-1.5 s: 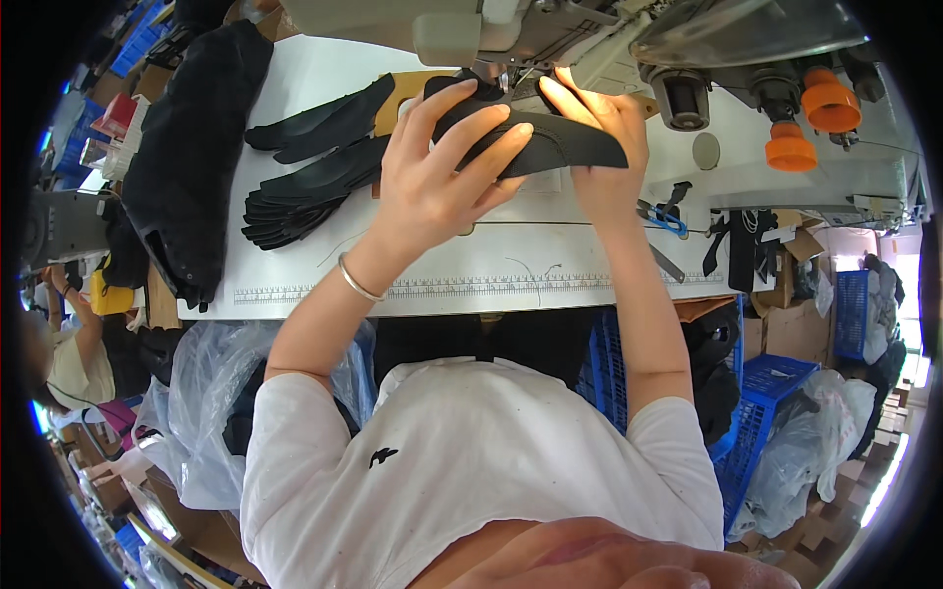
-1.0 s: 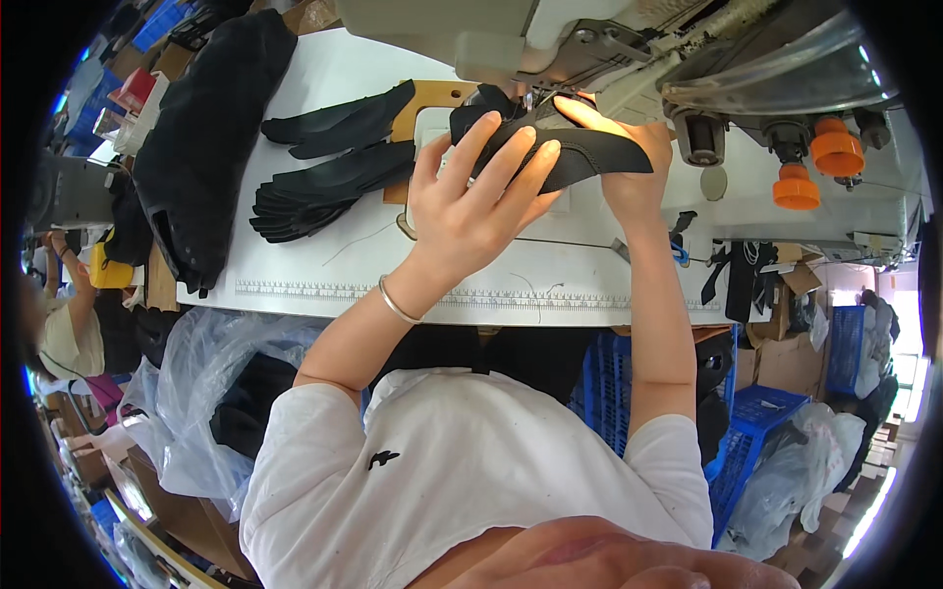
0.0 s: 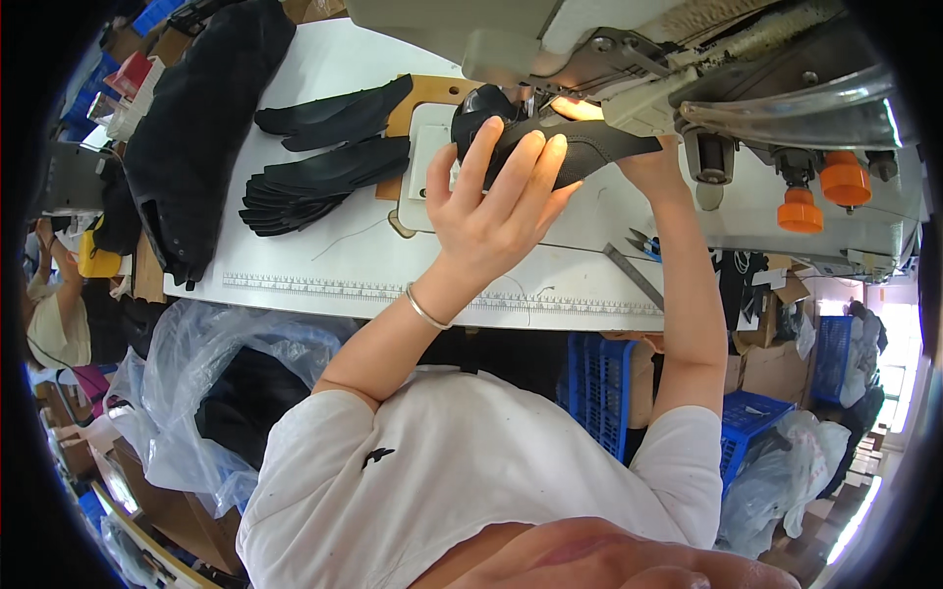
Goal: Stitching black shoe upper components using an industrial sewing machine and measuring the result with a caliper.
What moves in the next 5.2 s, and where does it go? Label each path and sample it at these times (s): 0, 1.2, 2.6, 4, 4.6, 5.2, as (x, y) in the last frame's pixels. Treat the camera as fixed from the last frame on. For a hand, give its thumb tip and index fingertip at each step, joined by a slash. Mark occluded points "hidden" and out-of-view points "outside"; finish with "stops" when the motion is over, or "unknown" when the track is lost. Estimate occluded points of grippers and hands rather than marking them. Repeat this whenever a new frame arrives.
black shoe upper: (572, 140) (566, 142) (554, 185) (533, 177) stops
left hand: (561, 179)/(547, 150) (529, 168)/(542, 142) (508, 166)/(531, 136) (498, 151)/(513, 134) (497, 136)/(514, 127) (493, 151)/(508, 134)
right hand: (595, 133)/(596, 108) (597, 161)/(569, 121) (566, 194)/(554, 135) (534, 217)/(537, 184) (542, 223)/(547, 183) (553, 209)/(557, 172)

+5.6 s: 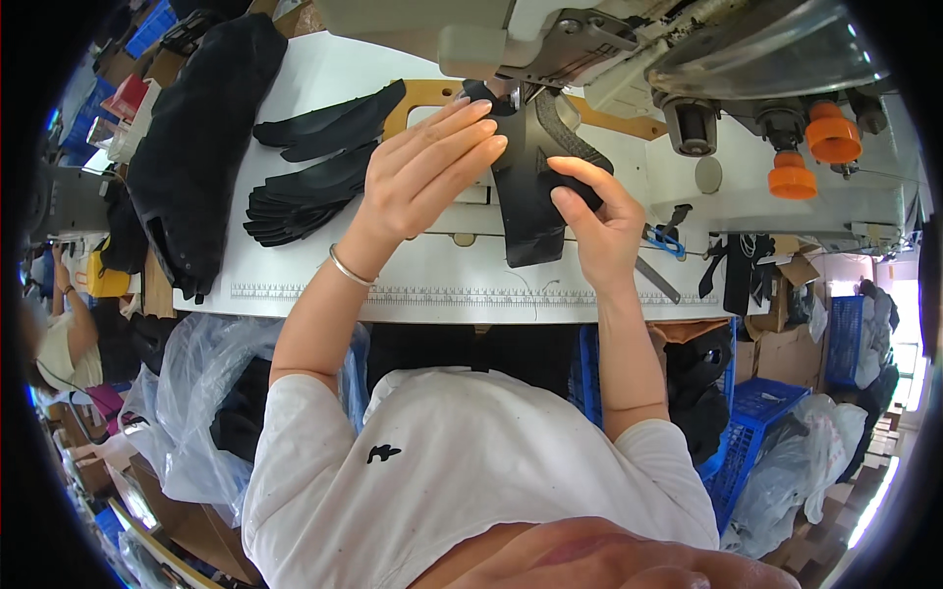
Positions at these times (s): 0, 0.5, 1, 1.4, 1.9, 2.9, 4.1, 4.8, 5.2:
black shoe upper: (535, 169) (536, 166) (540, 159) (543, 144) (545, 127) (566, 125) (269, 222) (304, 251) (461, 290)
steel ruler: (653, 275) (653, 275) (653, 275) (653, 275) (653, 275) (653, 275) (653, 275) (653, 275) (639, 261)
left hand: (480, 150)/(495, 132) (479, 146)/(494, 128) (469, 132)/(487, 112) (467, 123)/(488, 103) (478, 125)/(492, 109) (482, 132)/(501, 120) (306, 232)/(283, 195) (326, 288)/(309, 249) (481, 324)/(474, 273)
right hand: (550, 194)/(545, 163) (548, 184)/(543, 160) (551, 162)/(545, 142) (500, 200)/(562, 126) (550, 193)/(530, 142) (604, 137)/(563, 100) (306, 158)/(317, 142) (442, 246)/(440, 215) (643, 273)/(652, 266)

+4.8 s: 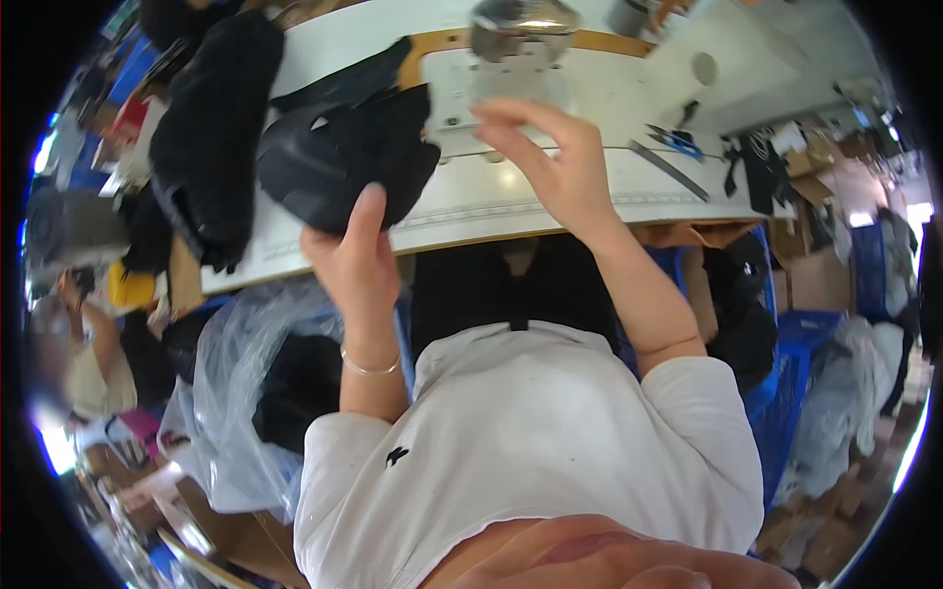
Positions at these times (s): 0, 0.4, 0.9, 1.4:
black shoe upper: (346, 158) (509, 170) (534, 170) (538, 174)
steel ruler: (669, 169) (662, 170) (647, 214) (638, 214)
left hand: (372, 188)/(351, 159) (534, 197)/(517, 157) (557, 202)/(554, 169) (555, 214)/(564, 176)
right hand: (483, 136)/(475, 114) (669, 185)/(675, 178) (657, 210)/(660, 203) (651, 209)/(655, 205)

